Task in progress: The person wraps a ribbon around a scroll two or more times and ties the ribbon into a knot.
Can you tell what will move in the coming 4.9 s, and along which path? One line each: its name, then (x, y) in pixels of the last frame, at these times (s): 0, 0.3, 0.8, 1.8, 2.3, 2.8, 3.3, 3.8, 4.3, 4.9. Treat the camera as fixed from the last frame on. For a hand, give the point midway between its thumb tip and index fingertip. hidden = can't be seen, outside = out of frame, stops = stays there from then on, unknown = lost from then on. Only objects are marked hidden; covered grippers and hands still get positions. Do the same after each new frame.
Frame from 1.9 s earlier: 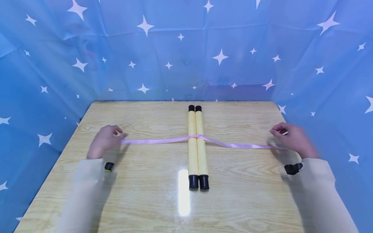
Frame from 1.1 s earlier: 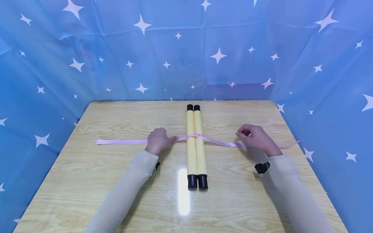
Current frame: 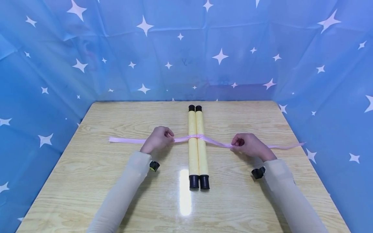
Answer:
left hand: (178, 140) (173, 143) (179, 127) (197, 120) (198, 120) (202, 120) stops
right hand: (237, 147) (238, 147) (238, 147) (276, 141) (292, 152) (285, 143) (261, 128) (224, 118) (210, 113) (208, 119)

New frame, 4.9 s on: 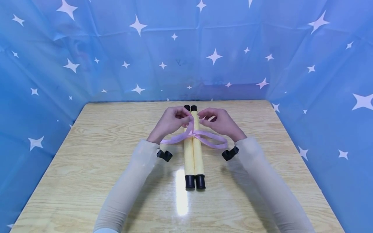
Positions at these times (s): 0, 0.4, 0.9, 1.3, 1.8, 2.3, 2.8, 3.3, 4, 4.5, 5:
left hand: (197, 119) (197, 119) (196, 118) (191, 118) (188, 133) (186, 133) (168, 131) (179, 142) (192, 150) (204, 143) (196, 128)
right hand: (203, 118) (196, 121) stops

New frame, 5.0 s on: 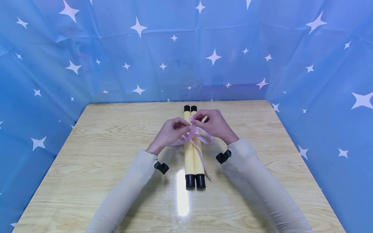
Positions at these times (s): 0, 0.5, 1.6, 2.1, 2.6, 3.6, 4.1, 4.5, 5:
left hand: (195, 128) (197, 119) (190, 117) (187, 116) (186, 116) (188, 116) (188, 116) (188, 117) (183, 117)
right hand: (196, 121) (194, 121) (200, 144) (209, 153) (229, 154) (238, 145) (214, 135) (205, 133) (205, 134)

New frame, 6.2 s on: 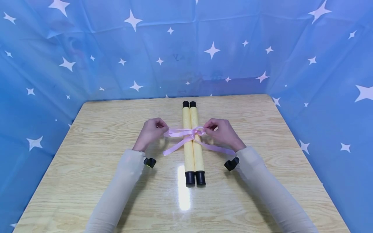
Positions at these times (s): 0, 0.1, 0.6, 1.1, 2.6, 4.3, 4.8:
left hand: (172, 128) (174, 126) (197, 125) (202, 129) stops
right hand: (209, 130) (209, 130) (208, 130) (208, 130) (206, 132) (208, 132) (210, 149)

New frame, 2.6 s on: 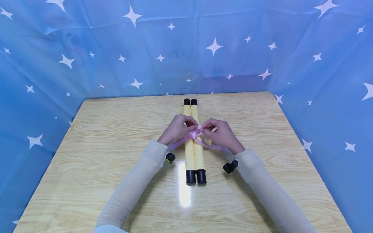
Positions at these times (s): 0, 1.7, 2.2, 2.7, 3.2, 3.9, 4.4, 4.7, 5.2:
left hand: (202, 128) (204, 129) (203, 129) (205, 128) (204, 131) (203, 131) (202, 131) (197, 131) (187, 136)
right hand: (207, 130) (210, 130) (211, 148) (207, 131) (206, 130) (207, 131) (206, 131) (208, 129) (211, 125)

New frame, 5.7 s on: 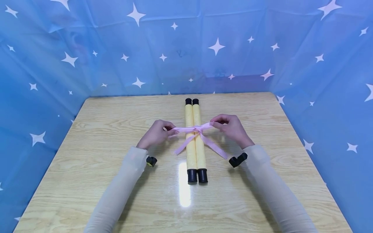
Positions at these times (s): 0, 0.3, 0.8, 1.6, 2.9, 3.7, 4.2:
left hand: (182, 132) (180, 131) (178, 132) (182, 127) (204, 128) (197, 135) (194, 134)
right hand: (216, 123) (220, 122) (228, 123) (228, 120) (224, 159) (212, 128) (202, 128)

